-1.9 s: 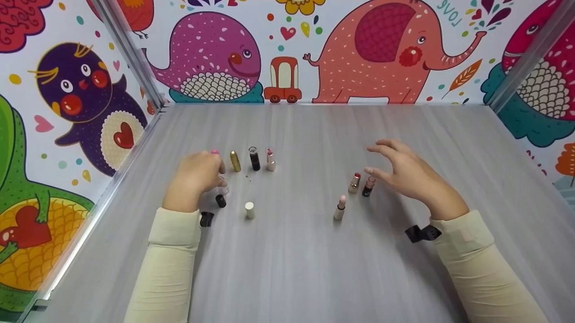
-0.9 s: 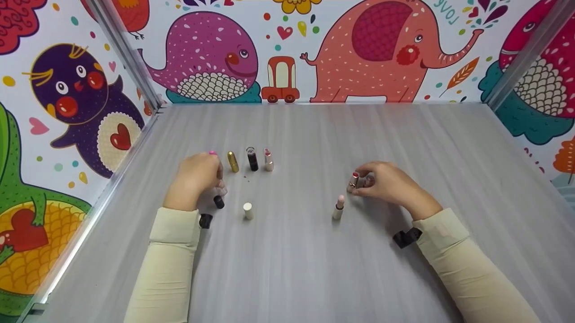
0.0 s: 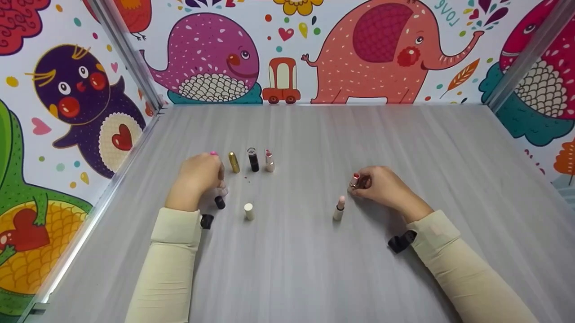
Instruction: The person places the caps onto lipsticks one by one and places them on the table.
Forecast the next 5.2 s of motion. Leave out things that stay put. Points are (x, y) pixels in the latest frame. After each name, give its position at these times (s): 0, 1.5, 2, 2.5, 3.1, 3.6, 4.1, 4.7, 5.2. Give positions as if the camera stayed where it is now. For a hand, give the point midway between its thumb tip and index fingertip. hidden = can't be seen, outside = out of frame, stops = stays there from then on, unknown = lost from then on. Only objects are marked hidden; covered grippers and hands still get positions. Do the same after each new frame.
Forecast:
red lipstick in rose-gold tube: (354, 182) (358, 155) (349, 158) (343, 168) (339, 173) (334, 178) stops
clear lipstick cap: (222, 188) (223, 183) (250, 165) (281, 162) (308, 170) (315, 174) (323, 179) stops
left hand: (221, 186) (222, 179) (243, 165) (276, 164) (301, 172) (308, 177) (316, 182) stops
right hand: (354, 195) (359, 167) (352, 170) (345, 177) (342, 184) (338, 187) stops

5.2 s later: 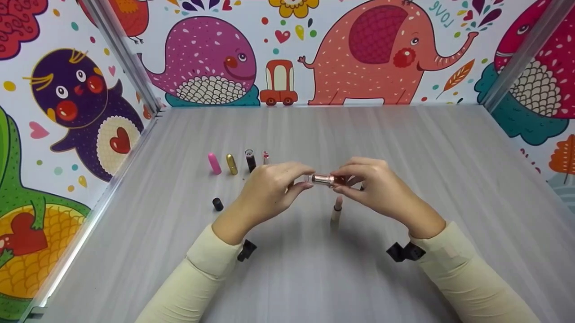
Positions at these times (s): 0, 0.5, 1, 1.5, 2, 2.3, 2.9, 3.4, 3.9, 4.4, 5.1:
red lipstick in rose-gold tube: (328, 179) (324, 175) (311, 170) (291, 159) (282, 165) stops
clear lipstick cap: (321, 179) (316, 174) (304, 169) (287, 155) (280, 159) stops
left hand: (314, 183) (309, 177) (302, 173) (287, 158) (281, 160) (280, 159) (281, 158) (281, 159) (277, 150) (272, 171) (251, 213)
right hand: (331, 190) (335, 183) (350, 166) (354, 163) stops

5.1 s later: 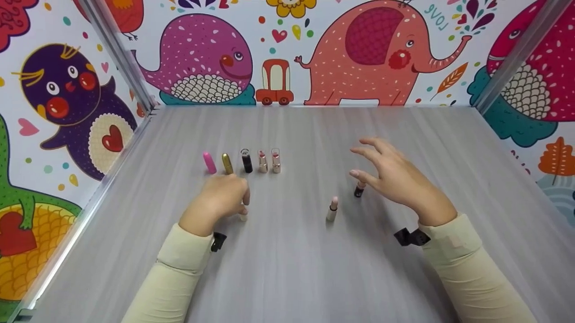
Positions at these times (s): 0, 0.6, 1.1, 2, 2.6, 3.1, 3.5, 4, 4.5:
pale pink lipstick in cream tube: (332, 210) (332, 210) (332, 209) (334, 208) (330, 194) stops
cream lipstick cap: (243, 214) (244, 215) (244, 215) (243, 215) (244, 215) (248, 208) (264, 183) (273, 178) (289, 176)
left hand: (247, 213) (245, 215) (245, 215) (245, 215) (245, 215) (251, 206) (262, 184) (268, 182) (283, 181)
right hand: (351, 166) (341, 175) (335, 213) (338, 218) (332, 209) stops

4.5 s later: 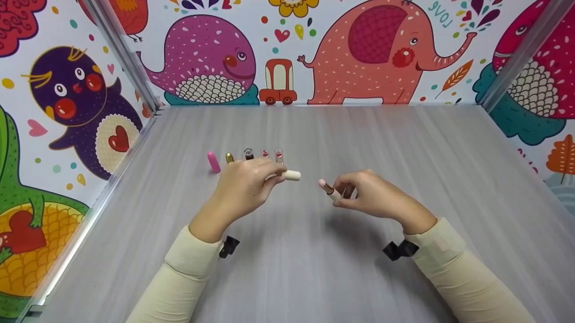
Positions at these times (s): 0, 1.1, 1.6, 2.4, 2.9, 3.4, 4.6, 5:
cream lipstick cap: (291, 175) (306, 185) (307, 187) (314, 193) stops
left hand: (286, 180) (299, 187) (301, 189) (308, 196) stops

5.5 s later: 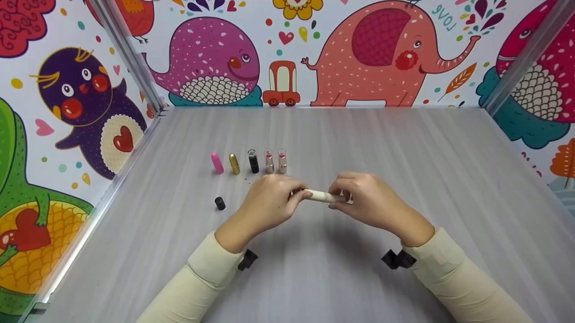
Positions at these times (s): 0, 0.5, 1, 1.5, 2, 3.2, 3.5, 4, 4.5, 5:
pale pink lipstick in cream tube: (331, 197) (333, 195) (333, 190) (323, 181) (309, 164) (298, 168) stops
cream lipstick cap: (316, 195) (318, 194) (318, 188) (308, 175) (301, 156) stops
left hand: (309, 197) (312, 196) (313, 190) (302, 178) (300, 154) (299, 153) (301, 153) (299, 147) (249, 167) (223, 207)
right hand: (330, 206) (331, 204) (333, 198) (336, 189) (360, 161) unknown

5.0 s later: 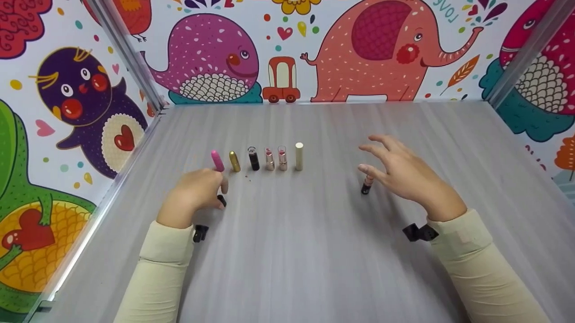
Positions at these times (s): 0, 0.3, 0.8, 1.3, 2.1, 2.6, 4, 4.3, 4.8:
peach lipstick in black tube: (367, 185) (367, 185) (367, 185) (367, 185) (367, 184) (368, 184) (364, 171) (356, 172) (341, 180)
black lipstick cap: (221, 200) (221, 201) (221, 202) (222, 202) (222, 202) (222, 203) (261, 178) (267, 175) (283, 178)
left hand: (223, 205) (221, 204) (220, 206) (220, 206) (220, 207) (220, 207) (262, 182) (267, 179) (282, 183)
right hand: (358, 163) (358, 163) (359, 163) (356, 178) (361, 194) (367, 197) (360, 183) (352, 185) (341, 193)

